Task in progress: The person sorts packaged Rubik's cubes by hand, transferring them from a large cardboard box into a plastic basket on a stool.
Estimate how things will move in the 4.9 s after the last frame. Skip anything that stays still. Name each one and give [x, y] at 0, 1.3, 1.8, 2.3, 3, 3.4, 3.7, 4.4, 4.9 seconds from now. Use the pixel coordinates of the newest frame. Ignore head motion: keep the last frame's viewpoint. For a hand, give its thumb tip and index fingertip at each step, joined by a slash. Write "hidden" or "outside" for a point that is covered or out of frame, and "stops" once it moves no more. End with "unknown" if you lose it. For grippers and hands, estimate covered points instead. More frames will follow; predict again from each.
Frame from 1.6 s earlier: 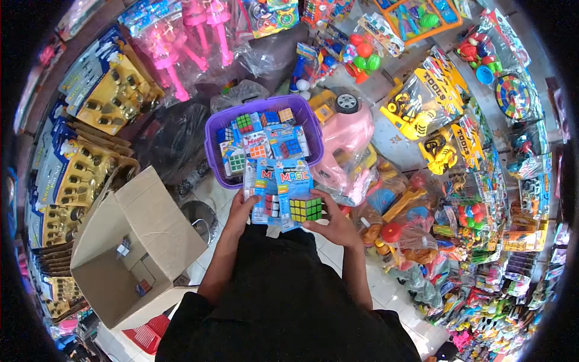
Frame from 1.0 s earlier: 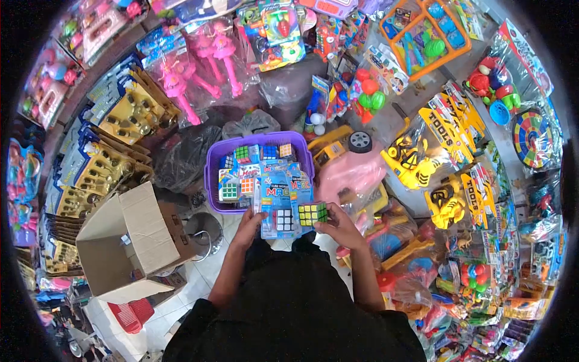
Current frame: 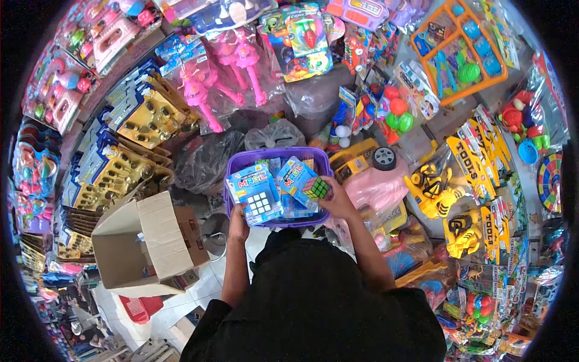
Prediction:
blue carded cube pack, yellow-green faces: [303, 183] [307, 167] stops
blue carded cube pack, white-red faces: [254, 194] [289, 187] [312, 196] stops
white cube pack, yellow face: hidden [266, 183] [267, 187] [275, 189] [287, 171] stops
left hand: [244, 204]/[249, 196] [271, 188]/[273, 184] [264, 189]/[266, 190] [269, 191]/[274, 191] [283, 172]/[276, 174] [287, 171]/[276, 173] [278, 172]/[271, 170] [291, 272]/[287, 268] [272, 299]/[268, 298]
right hand: [319, 201]/[322, 178] [288, 204]/[289, 178] [315, 213]/[315, 191] [310, 210]/[318, 187] [304, 200]/[309, 187] [305, 198]/[311, 187] [313, 197]/[318, 189] [308, 279]/[308, 274] [302, 310]/[298, 303]

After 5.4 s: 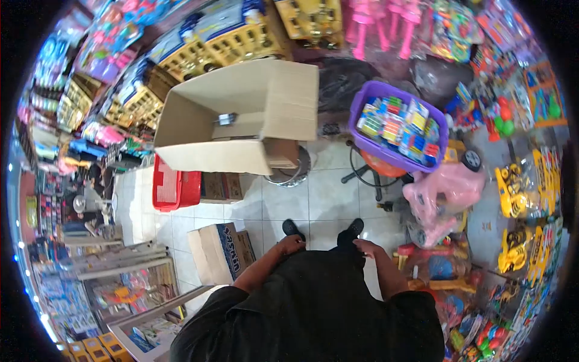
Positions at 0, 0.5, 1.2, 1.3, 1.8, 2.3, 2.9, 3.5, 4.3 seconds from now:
clear clamshell cube pack, orange face: hidden [263, 136] [263, 136] [263, 136] [263, 136] [263, 136] [254, 142] [235, 127] [221, 104]
small cube in blue-topped wrapper: hidden hidden hidden [208, 154] [208, 154] [208, 154] [208, 154] [206, 160] [223, 124]
left hand: [306, 244]/[300, 243] [247, 237]/[248, 239] [151, 171]/[167, 171] [142, 155]/[157, 156] [213, 108]/[213, 108] [219, 123]/[220, 124] [219, 124]/[221, 125] [212, 155]/[212, 158] [216, 117]/[223, 107]
right hand: [352, 242]/[353, 242] [295, 233]/[299, 228] [176, 175]/[178, 170] [162, 151]/[160, 147] [229, 108]/[235, 101] [266, 141]/[269, 129] [260, 145]/[265, 135] [239, 130]/[245, 125] [228, 105]/[233, 108]

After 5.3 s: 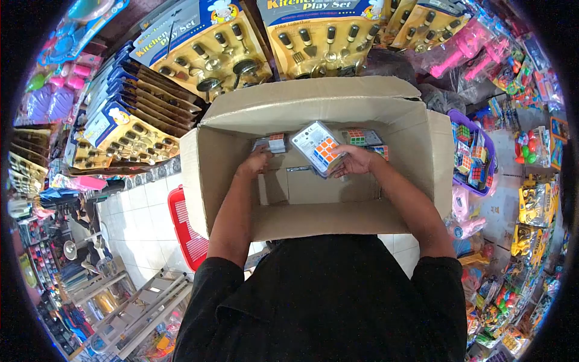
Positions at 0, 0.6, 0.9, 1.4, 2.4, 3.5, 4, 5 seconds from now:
clear clamshell cube pack, orange face: [319, 148] [314, 150] [308, 143] [335, 146] [393, 281] [477, 268] [482, 248] [488, 155]
clear clamshell cube pack, orange face: [271, 144] [269, 145] [277, 150] [296, 167] [331, 286] [471, 263] [478, 241] [464, 169]
small cube in blue-topped wrapper: [319, 171] [315, 175] hidden hidden [353, 302] hidden [477, 253] hidden
left hand: [272, 157]/[267, 145] [265, 148]/[265, 144] [268, 144]/[270, 142] [287, 143]/[294, 143] [331, 285]/[321, 268] [464, 265]/[468, 253] [471, 244]/[473, 232] [457, 168]/[455, 161]
right hand: [333, 152]/[324, 158] [328, 151]/[320, 162] [323, 145]/[316, 149] [357, 164]/[340, 148] [397, 307]/[380, 272] [475, 284]/[473, 267] [480, 264]/[478, 245] [489, 163]/[482, 155]

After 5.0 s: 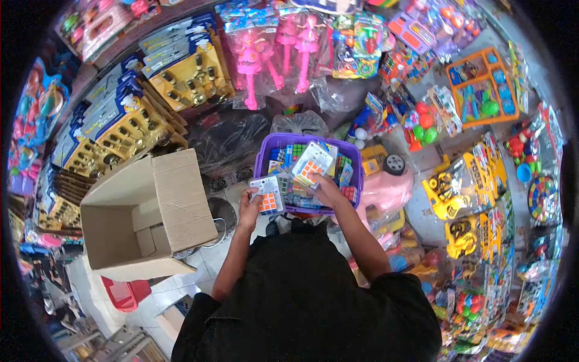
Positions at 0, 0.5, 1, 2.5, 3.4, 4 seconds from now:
clear clamshell cube pack, orange face: [313, 166] [281, 143] [297, 141] [280, 150] [286, 156] [291, 155]
clear clamshell cube pack, orange face: [267, 195] [261, 196] [266, 195] [276, 187] stops
left hand: [260, 197]/[257, 190] [251, 197]/[249, 190] [260, 195]/[257, 189] [271, 189]/[267, 182] [280, 194]/[270, 181] [276, 193]/[263, 185]
right hand: [311, 176]/[308, 169] [276, 151]/[277, 147] [296, 144]/[293, 145] [281, 159]/[292, 151] [291, 165]/[304, 153] [291, 170]/[293, 148]

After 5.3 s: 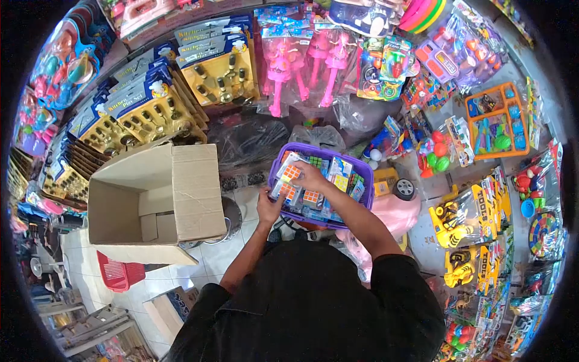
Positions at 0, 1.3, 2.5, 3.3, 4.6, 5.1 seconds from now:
left hand: [285, 193]/[271, 191] [281, 189]/[270, 182] [255, 264]/[251, 263] [232, 312]/[231, 311] [92, 232]/[97, 223] [147, 200]/[150, 193]
right hand: [291, 183]/[292, 165] [296, 171]/[298, 155] [300, 277]/[303, 273] [283, 297]/[287, 295] [102, 228]/[104, 227] [175, 188]/[182, 181]

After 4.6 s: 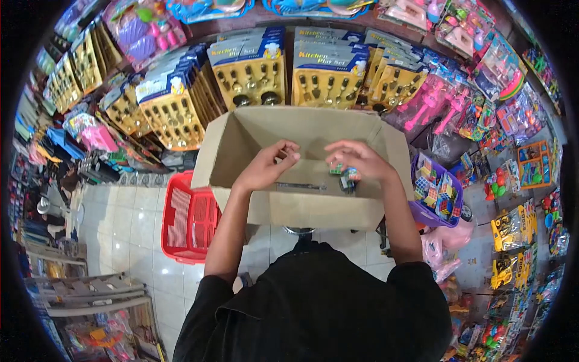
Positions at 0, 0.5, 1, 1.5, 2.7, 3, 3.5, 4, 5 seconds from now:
wrapped cube, green face: [353, 174] [353, 174] [341, 169] [328, 163] [301, 162] [303, 162] [299, 158] [300, 142] [302, 148]
wrapped cube, dark edges: [347, 184] [347, 184] [347, 184] [347, 184] [347, 182] [340, 185] [314, 160] [313, 149] [310, 151]
left hand: [298, 158]/[298, 151] [313, 159]/[308, 155] [305, 164]/[299, 162] [317, 161]/[310, 160] [306, 154]/[298, 155] [308, 154]/[300, 156] [304, 152]/[302, 155] [302, 132]/[306, 142] [305, 135]/[308, 146]
right hand: [338, 156]/[328, 157] [336, 159]/[340, 155] [347, 177]/[347, 165] [333, 170]/[331, 162] [340, 196]/[338, 185] [339, 190]/[335, 184] [322, 159]/[318, 159] [321, 149]/[317, 147] [334, 176]/[348, 164]

